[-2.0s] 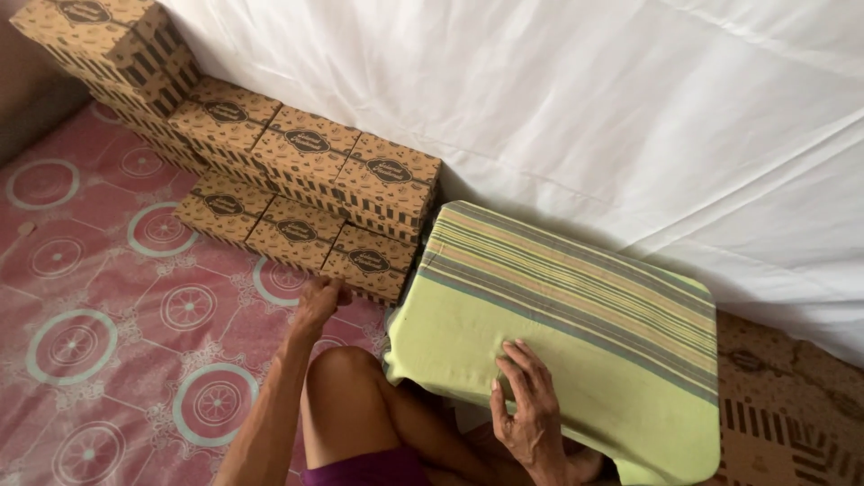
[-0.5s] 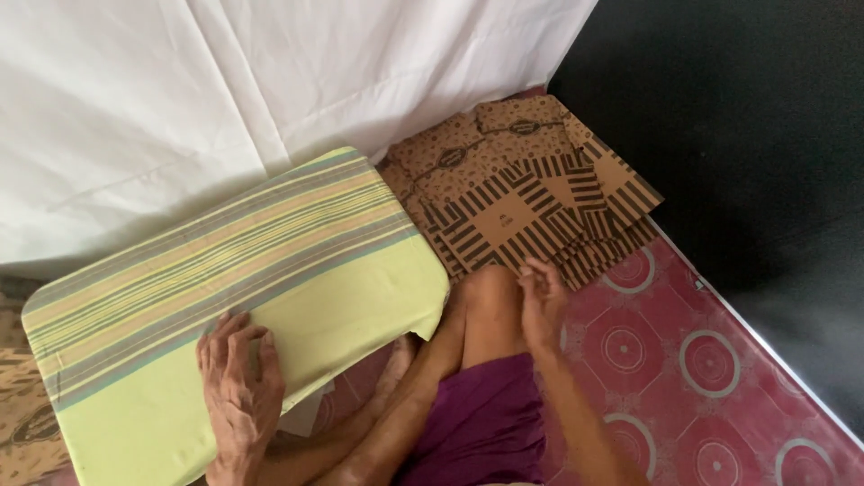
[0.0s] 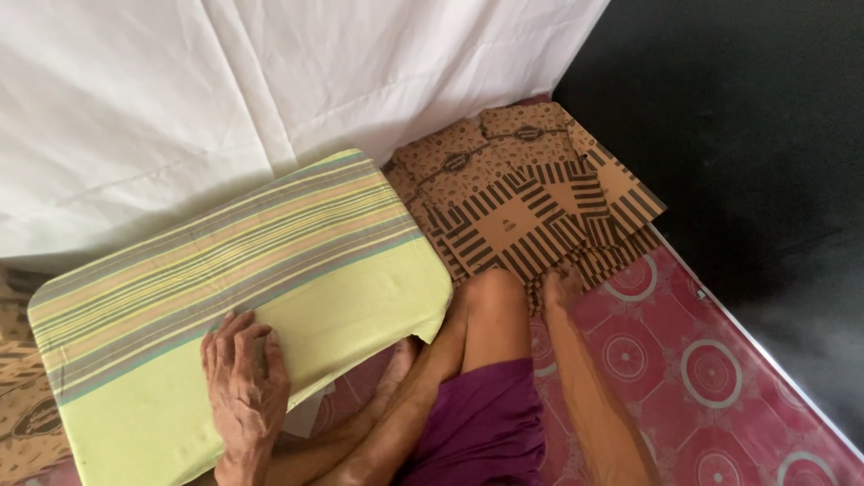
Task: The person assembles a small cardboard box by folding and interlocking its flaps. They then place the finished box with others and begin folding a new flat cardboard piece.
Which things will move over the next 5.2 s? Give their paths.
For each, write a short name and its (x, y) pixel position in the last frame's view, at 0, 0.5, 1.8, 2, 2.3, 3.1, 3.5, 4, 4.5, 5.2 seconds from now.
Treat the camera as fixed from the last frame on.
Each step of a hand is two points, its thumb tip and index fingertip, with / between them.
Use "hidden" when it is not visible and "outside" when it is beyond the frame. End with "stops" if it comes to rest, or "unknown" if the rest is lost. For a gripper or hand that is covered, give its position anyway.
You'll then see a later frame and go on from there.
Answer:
flat brown cardboard box blank with black stripes: (486, 203) (509, 214) (507, 227) (510, 226) (548, 201) (239, 287) (234, 331) (228, 337) (201, 356) (210, 349)
left hand: (267, 336)/(265, 329) (294, 328)/(291, 324) (299, 329)/(296, 325) (299, 329)/(296, 325) (296, 329)/(296, 325) (208, 344)/(227, 331) (112, 420)/(129, 392) (156, 428)/(142, 410) (201, 402)/(178, 372) (212, 356)/(176, 326)
right hand: (556, 273)/(560, 264) (566, 277)/(569, 274) (559, 269)/(558, 272) (567, 254)/(573, 248) (597, 187)/(605, 177) (253, 270)/(286, 252) (143, 357)/(161, 362) (163, 383)/(175, 361) (329, 387)/(297, 364) (306, 386)/(268, 379)

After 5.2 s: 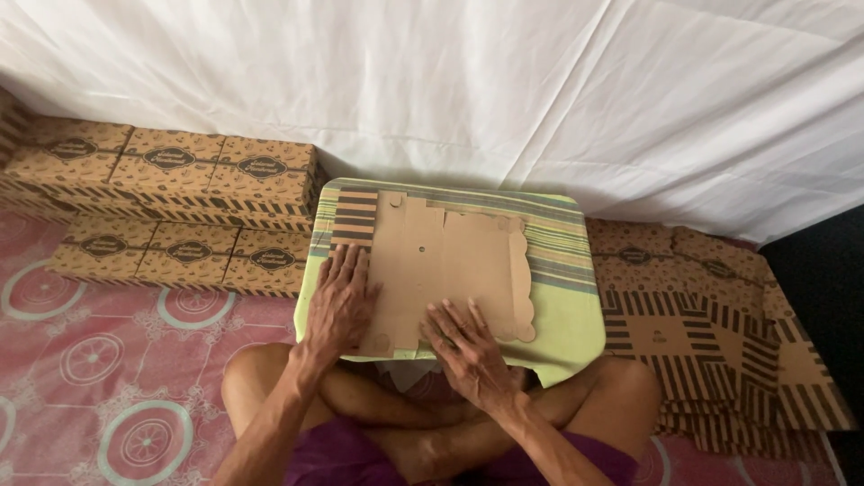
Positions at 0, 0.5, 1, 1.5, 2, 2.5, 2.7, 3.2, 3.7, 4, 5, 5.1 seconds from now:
left hand: (378, 284)/(363, 249) (367, 220)/(358, 195) (356, 240)/(356, 205) (327, 301)/(340, 270) (318, 339)/(334, 305) (348, 324)/(334, 286) (354, 280)/(338, 249) (362, 224)/(347, 198) (352, 268)/(353, 238) (356, 331)/(362, 295) (385, 241)/(370, 208) (385, 240)/(369, 210)
right hand: (439, 342)/(423, 320) (420, 322)/(423, 318) (349, 305)/(353, 261) (355, 304)/(355, 258) (353, 307)/(357, 257) (352, 307)/(355, 256) (352, 306)/(354, 258) (353, 304)/(355, 261) (368, 284)/(364, 251) (367, 282)/(366, 245) (413, 326)/(417, 283) (423, 323)/(427, 282)

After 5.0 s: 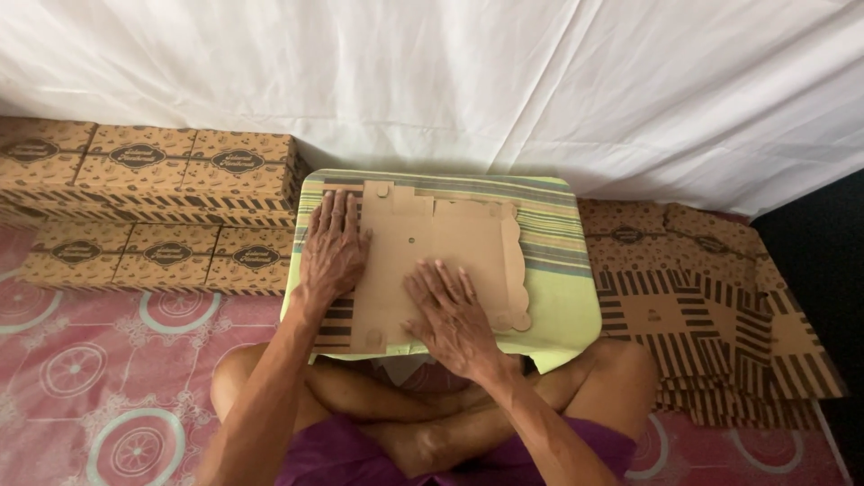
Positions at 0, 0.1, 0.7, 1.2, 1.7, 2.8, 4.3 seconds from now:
flat brown cardboard box blank with black stripes: (420, 265) (420, 264) (419, 267) (418, 267) (418, 267) (453, 267) (453, 266)
left hand: (370, 234)/(352, 201) (370, 234)/(351, 203) (343, 272)/(300, 248) (346, 269)/(304, 258) (346, 267)/(301, 247) (440, 283)/(424, 219) (452, 300)/(442, 258)
right hand: (402, 323)/(405, 278) (412, 319)/(415, 276) (413, 321)/(419, 277) (415, 322)/(421, 274) (415, 323)/(421, 274) (461, 290)/(450, 261) (442, 246)/(455, 214)

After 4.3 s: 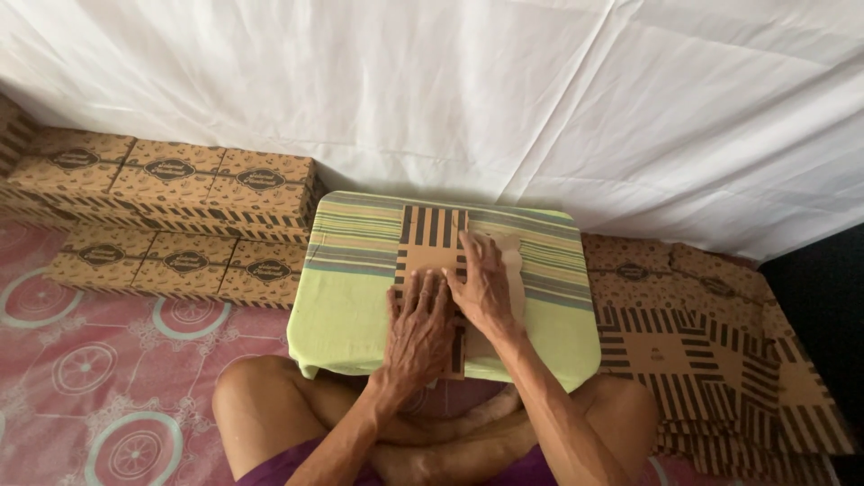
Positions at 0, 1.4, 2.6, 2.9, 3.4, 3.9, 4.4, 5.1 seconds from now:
left hand: (452, 322)/(445, 281) (426, 297)/(414, 251) (419, 360)/(401, 311) (420, 306)/(409, 266) (437, 245)/(423, 209) (435, 299)/(432, 261) (434, 333)/(431, 286) (467, 255)/(464, 216)
right hand: (446, 269)/(459, 239) (420, 306)/(436, 249) (425, 299)/(437, 250) (429, 295)/(436, 252) (434, 321)/(437, 276) (441, 305)/(442, 266) (442, 268)/(448, 232) (443, 341)/(439, 298)

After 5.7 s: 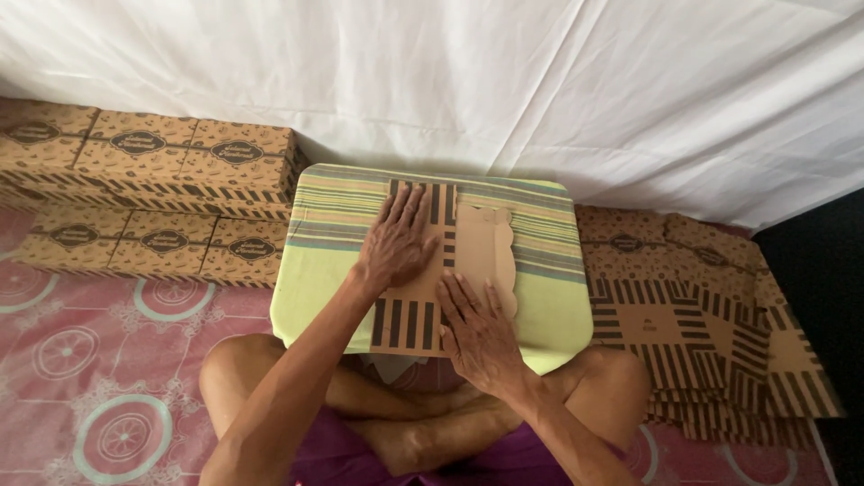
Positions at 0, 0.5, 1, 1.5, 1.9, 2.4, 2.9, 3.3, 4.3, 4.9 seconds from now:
left hand: (439, 240)/(428, 200) (425, 315)/(415, 268) (402, 355)/(390, 299) (418, 259)/(393, 215) (412, 272)/(389, 234) (399, 335)/(380, 291) (404, 336)/(379, 290) (407, 309)/(389, 272) (458, 265)/(455, 228) (459, 264)/(456, 232)
right hand: (439, 328)/(435, 285) (441, 328)/(436, 285) (433, 339)/(439, 286) (423, 361)/(431, 293) (420, 353)/(439, 284) (420, 313)/(435, 257) (416, 294)/(438, 247) (426, 334)/(436, 294) (469, 319)/(493, 277) (467, 246)/(476, 210)

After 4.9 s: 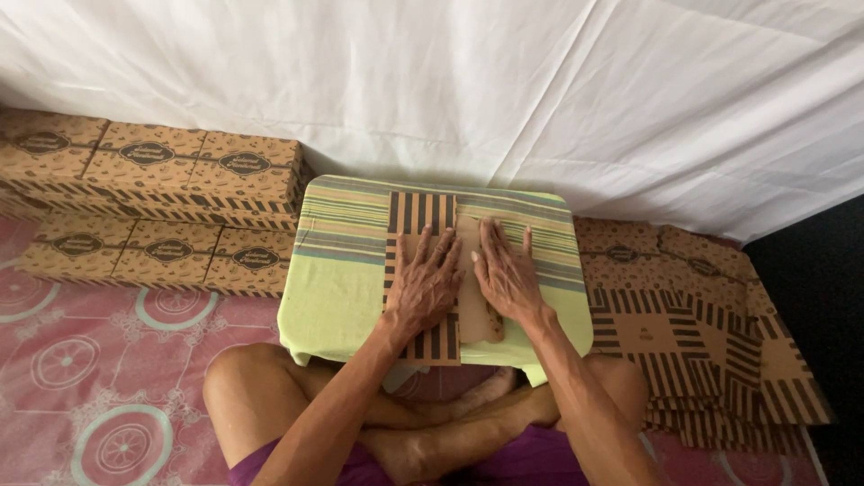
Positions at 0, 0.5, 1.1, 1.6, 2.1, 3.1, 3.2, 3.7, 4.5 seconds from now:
right hand: (471, 254)/(479, 220) (473, 266)/(482, 234) (481, 308)/(488, 271) (489, 354)/(494, 310) (485, 380)/(497, 336) (467, 249)/(479, 219) (469, 244)/(479, 215) (478, 287)/(485, 253) (487, 371)/(493, 326)

